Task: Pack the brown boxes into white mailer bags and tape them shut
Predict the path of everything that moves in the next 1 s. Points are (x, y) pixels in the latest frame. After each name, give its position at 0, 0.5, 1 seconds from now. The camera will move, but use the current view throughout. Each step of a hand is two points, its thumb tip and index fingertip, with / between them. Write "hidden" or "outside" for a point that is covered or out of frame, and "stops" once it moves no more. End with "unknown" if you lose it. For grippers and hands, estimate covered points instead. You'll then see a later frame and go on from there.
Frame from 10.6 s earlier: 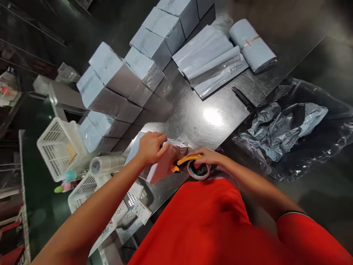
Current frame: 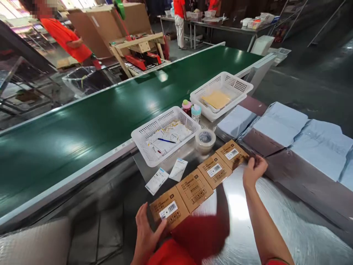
small brown cardboard box: (169, 210) (172, 210) (141, 242)
small brown cardboard box: (195, 190) (196, 188) (201, 250)
left hand: (164, 215)/(149, 201) (170, 230)/(167, 194) outside/(179, 192)
right hand: (246, 156)/(249, 153) (191, 214)/(168, 195) (246, 227)/(215, 197)

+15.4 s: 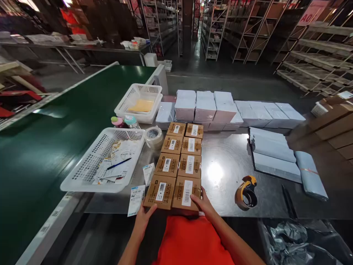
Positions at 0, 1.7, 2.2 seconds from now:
small brown cardboard box: (160, 192) (230, 206) (227, 201)
left hand: (155, 202)/(151, 196) (221, 192)/(224, 187) (211, 192)/(212, 192)

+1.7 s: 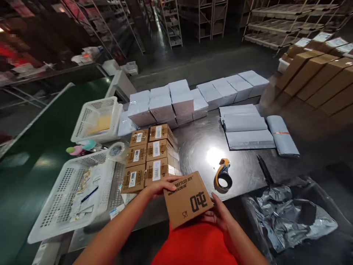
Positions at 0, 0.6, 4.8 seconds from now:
left hand: (175, 189)/(186, 179) (165, 193)/(179, 187) unknown

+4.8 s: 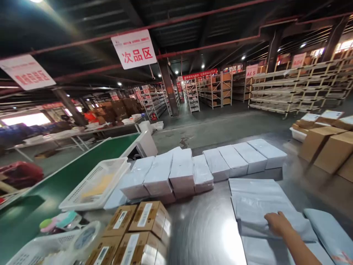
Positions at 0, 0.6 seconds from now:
white mailer bag: (268, 210) (292, 239)
right hand: (274, 226)/(267, 229) (316, 234)/(319, 234)

